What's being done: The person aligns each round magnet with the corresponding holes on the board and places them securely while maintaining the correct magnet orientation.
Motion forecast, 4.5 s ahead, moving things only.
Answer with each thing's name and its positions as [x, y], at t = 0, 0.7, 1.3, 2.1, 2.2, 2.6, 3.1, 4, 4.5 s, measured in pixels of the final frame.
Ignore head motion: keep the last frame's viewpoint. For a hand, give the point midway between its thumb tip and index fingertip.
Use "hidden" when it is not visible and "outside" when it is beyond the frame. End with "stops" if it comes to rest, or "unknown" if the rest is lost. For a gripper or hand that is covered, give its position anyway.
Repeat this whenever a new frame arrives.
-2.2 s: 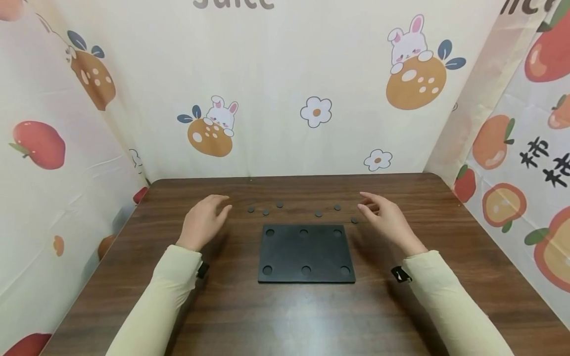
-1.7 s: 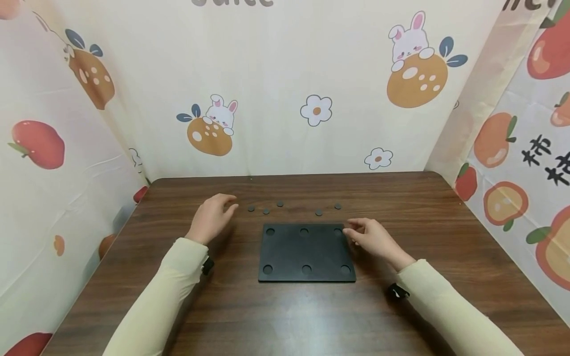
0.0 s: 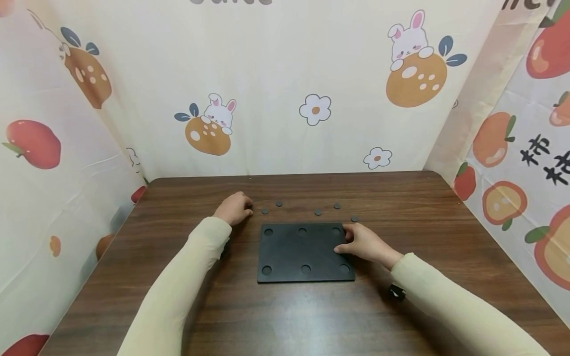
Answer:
round dark gray magnet: [251, 209] [251, 208] [251, 208] [253, 212] [253, 212] [254, 214] [259, 220] [270, 228] [269, 230]
left hand: [251, 210] [250, 211] [250, 214] [253, 216] [253, 216] [252, 217] [260, 225] [270, 231] [270, 233]

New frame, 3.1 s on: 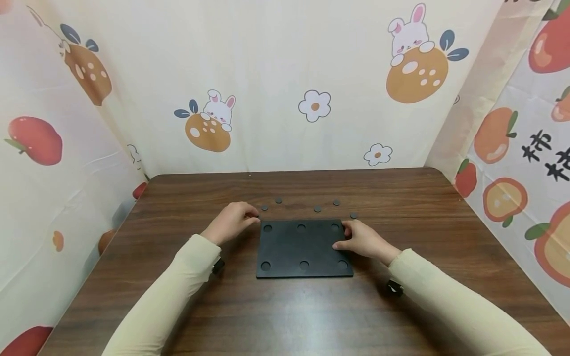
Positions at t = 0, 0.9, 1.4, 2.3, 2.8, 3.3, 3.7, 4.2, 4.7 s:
round dark gray magnet: [258, 217] [269, 224] stops
left hand: [259, 221] [270, 227] [269, 229] [269, 230] [269, 230] [268, 231] [269, 231] [269, 231] [269, 221]

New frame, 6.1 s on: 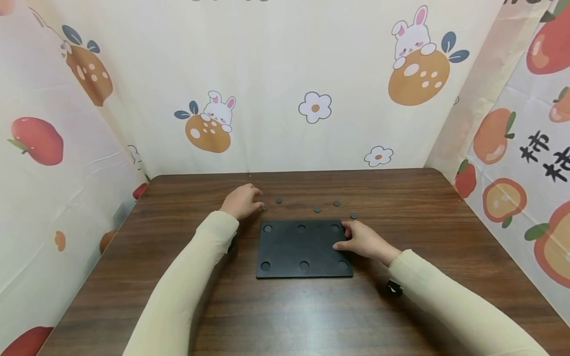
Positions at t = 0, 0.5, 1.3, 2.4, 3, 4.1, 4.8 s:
round dark gray magnet: [265, 208] [265, 208] [263, 209] [265, 209] [266, 213] [266, 224] [267, 234]
left hand: [262, 202] [262, 207] [261, 211] [264, 213] [264, 216] [266, 226] [266, 236]

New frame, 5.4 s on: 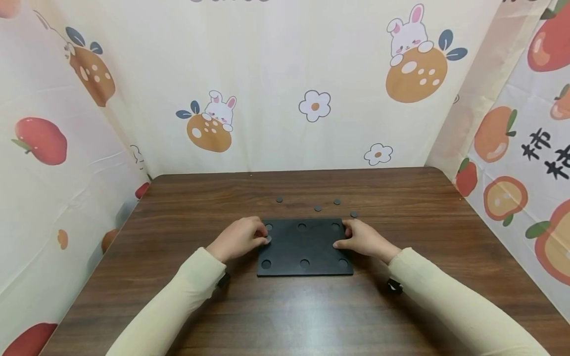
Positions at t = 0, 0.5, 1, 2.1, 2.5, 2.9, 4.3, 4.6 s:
round dark gray magnet: [268, 238] [266, 248] [265, 256] [267, 264] stops
left hand: [267, 242] [264, 251] [264, 259] [266, 268] [266, 268] [266, 268] [274, 256] [278, 242]

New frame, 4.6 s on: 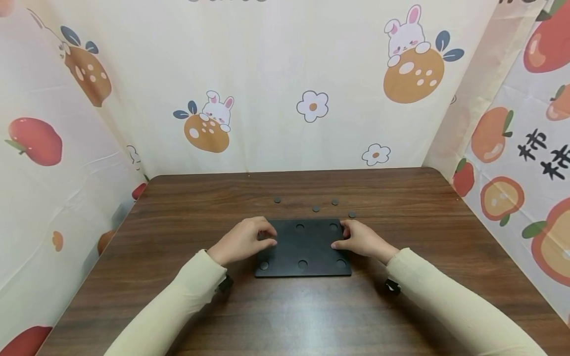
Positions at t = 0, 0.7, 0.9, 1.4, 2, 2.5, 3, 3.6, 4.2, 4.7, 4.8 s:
round dark gray magnet: [277, 201] [277, 201] [277, 201] [277, 201] [277, 201] [277, 201] [277, 200] [278, 202] [280, 206] [284, 209] [285, 210]
left hand: [276, 243] [277, 216] [278, 211] [278, 201] [278, 201] [278, 203] [278, 202] [279, 205] [280, 209] [284, 214] [285, 214]

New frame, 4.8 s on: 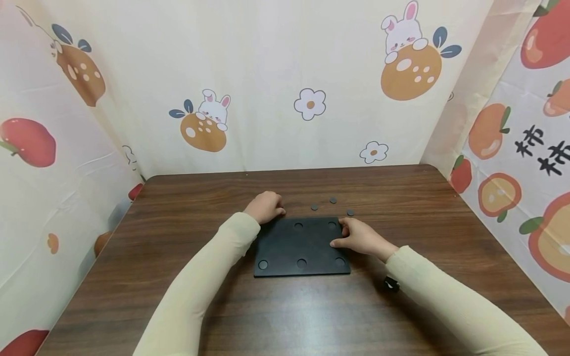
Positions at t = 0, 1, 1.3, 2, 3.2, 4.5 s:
round dark gray magnet: [283, 209] [291, 215] [294, 217] [298, 221] [299, 225] [298, 226]
left hand: [283, 213] [292, 218] [294, 221] [298, 224] stops

